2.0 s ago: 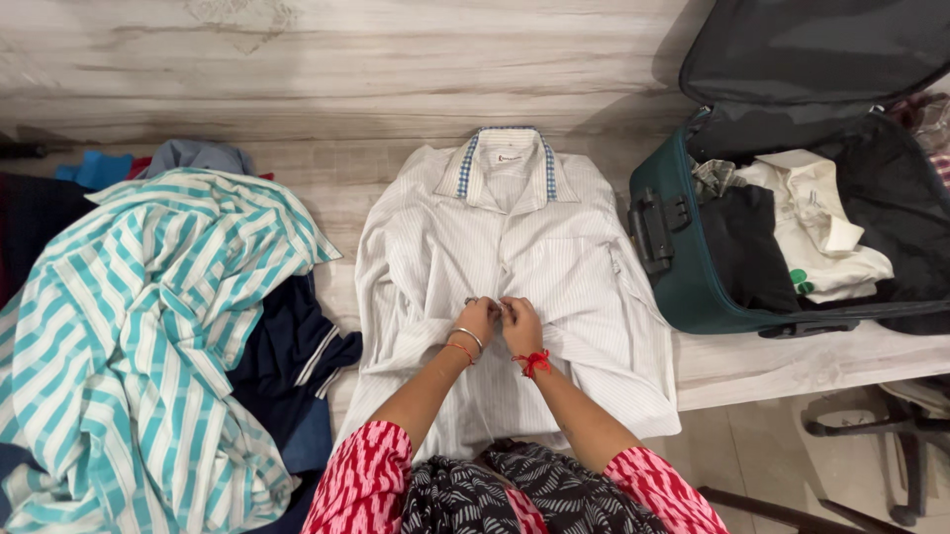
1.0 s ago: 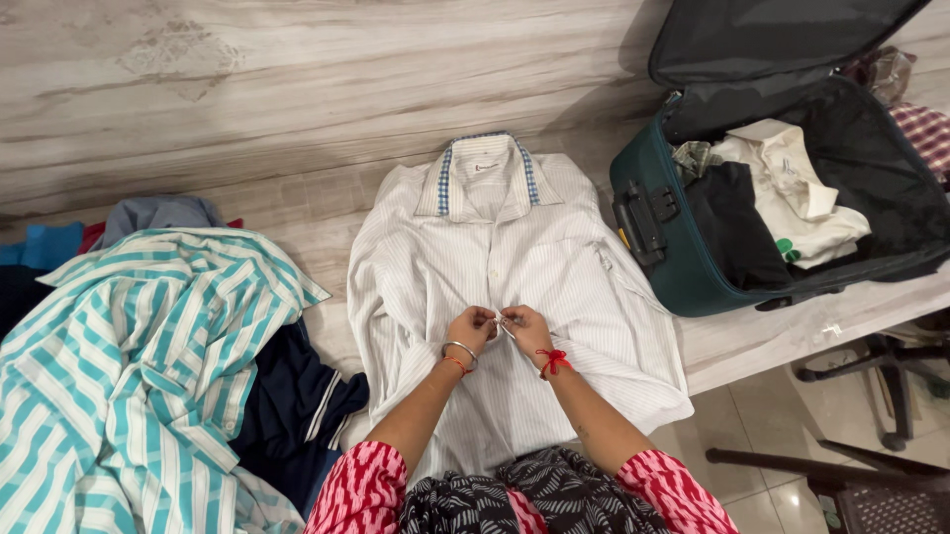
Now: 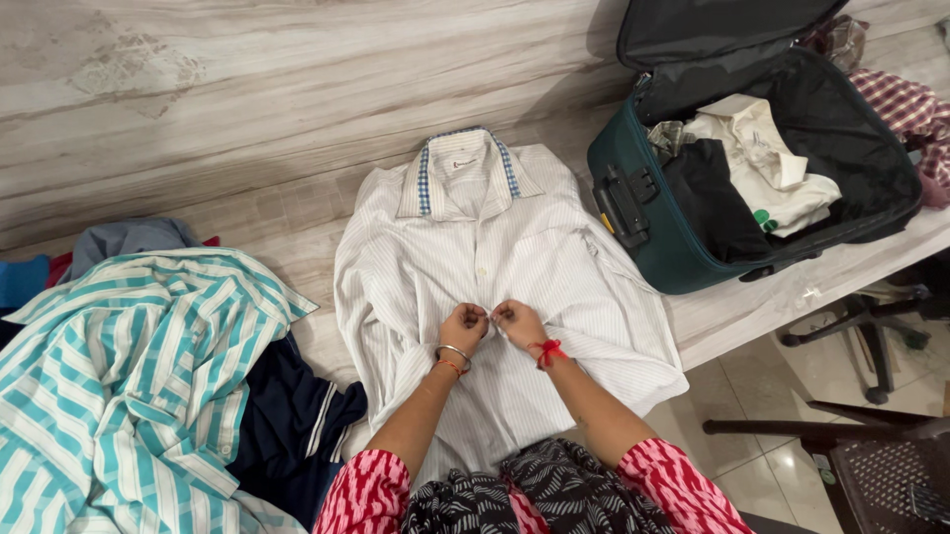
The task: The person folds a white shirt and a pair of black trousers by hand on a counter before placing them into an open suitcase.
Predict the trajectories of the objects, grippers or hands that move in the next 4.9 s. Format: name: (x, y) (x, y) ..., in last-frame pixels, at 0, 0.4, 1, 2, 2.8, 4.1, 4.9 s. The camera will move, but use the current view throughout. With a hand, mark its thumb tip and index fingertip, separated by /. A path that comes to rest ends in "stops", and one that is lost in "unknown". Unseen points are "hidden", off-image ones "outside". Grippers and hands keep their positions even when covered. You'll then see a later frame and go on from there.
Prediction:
left hand: (485, 317)/(481, 314) (493, 302)/(497, 298) (489, 302)/(490, 292) (480, 319)/(478, 315) (476, 316)/(475, 315) (475, 323)/(473, 320) (482, 314)/(480, 305)
right hand: (495, 315)/(496, 312) (525, 281)/(519, 277) (528, 276)/(526, 273) (491, 313)/(489, 306) (485, 315)/(484, 309) (482, 320)/(480, 309) (492, 317)/(491, 303)

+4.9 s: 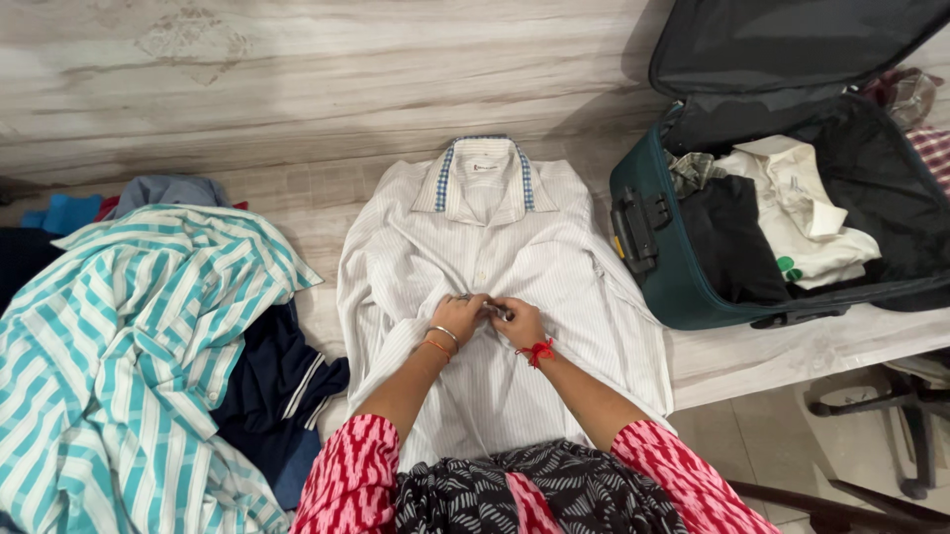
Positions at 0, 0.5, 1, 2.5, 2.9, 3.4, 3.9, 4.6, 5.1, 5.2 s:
white pinstriped shirt with blue checked collar trim: (487, 294) (488, 288) (490, 286) (486, 284) (490, 287) (494, 268) (498, 272) stops
left hand: (483, 313)/(483, 304) (485, 302)/(483, 297) (487, 300)/(485, 293) (456, 274)/(459, 256) (438, 272)/(428, 266) (458, 245)/(439, 200) (458, 297)/(433, 274) (457, 372)/(438, 378) (476, 297)/(486, 272) (473, 295)/(480, 274)
right hand: (492, 317)/(494, 303) (497, 305)/(495, 297) (497, 301)/(497, 297) (531, 276)/(536, 270) (537, 288)/(538, 289) (532, 257)/(547, 219) (553, 273)/(561, 278) (508, 338)/(516, 332) (492, 323)/(495, 306) (484, 326)/(484, 304)

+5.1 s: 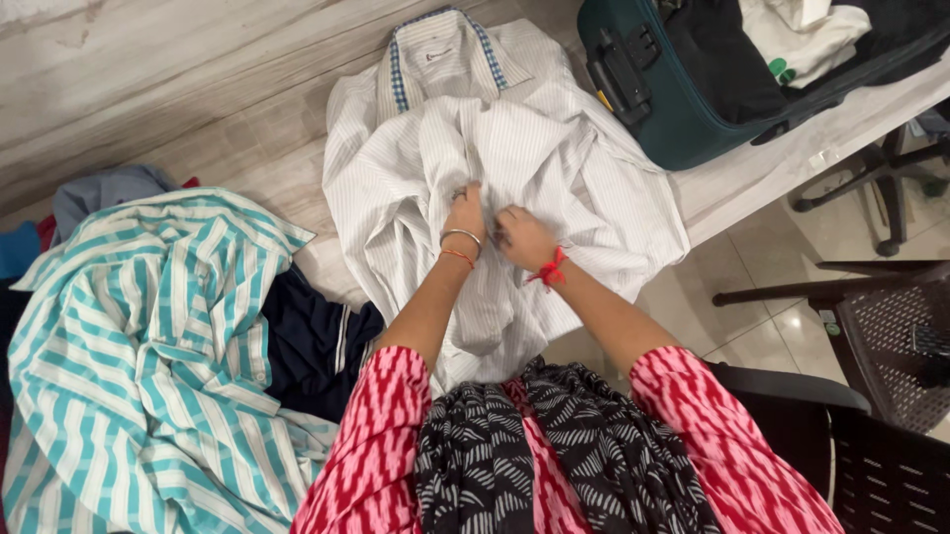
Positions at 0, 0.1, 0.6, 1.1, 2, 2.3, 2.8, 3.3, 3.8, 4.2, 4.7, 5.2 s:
left hand: (474, 216)/(477, 187) (469, 215)/(470, 191) (468, 217)/(469, 212) (466, 219)/(461, 210) (464, 221)/(454, 216) (466, 222)/(456, 221) (466, 224)/(461, 215) (466, 223)/(462, 216) (467, 226)/(462, 210) (472, 227)/(482, 204) (476, 218)/(470, 215) (479, 220)/(478, 216)
right hand: (499, 238)/(497, 220) (491, 243)/(485, 221) (505, 210)/(498, 202) (479, 220)/(479, 212) (472, 214)/(469, 211) (473, 216)/(469, 212) (477, 218)/(475, 210) (476, 225)/(474, 216) (479, 231)/(481, 219) (482, 224)/(480, 217) (488, 219)/(488, 213) (491, 219)/(487, 214)

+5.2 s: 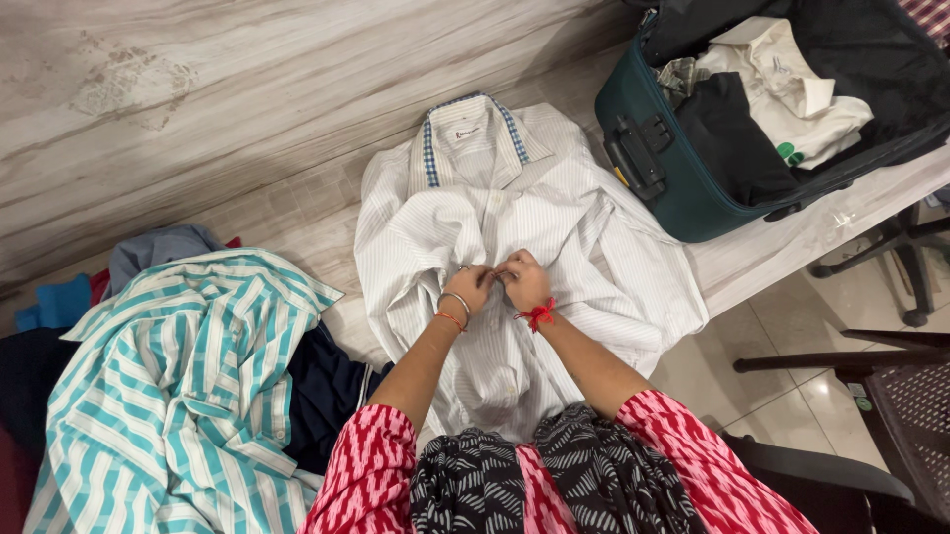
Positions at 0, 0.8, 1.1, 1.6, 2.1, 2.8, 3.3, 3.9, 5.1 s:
left hand: (490, 275)/(490, 270) (450, 285)/(432, 268) (434, 253)/(426, 258) (460, 252)/(441, 205) (443, 297)/(427, 281) (424, 285)/(415, 267) (460, 277)/(455, 272) (469, 296)/(476, 278) (473, 289)/(470, 279)
right hand: (503, 274)/(499, 270) (535, 275)/(531, 262) (547, 255)/(544, 238) (536, 230)/(548, 200) (575, 268)/(584, 264) (481, 304)/(494, 299) (475, 270)/(489, 252) (494, 279)/(500, 260) (482, 281)/(483, 276)

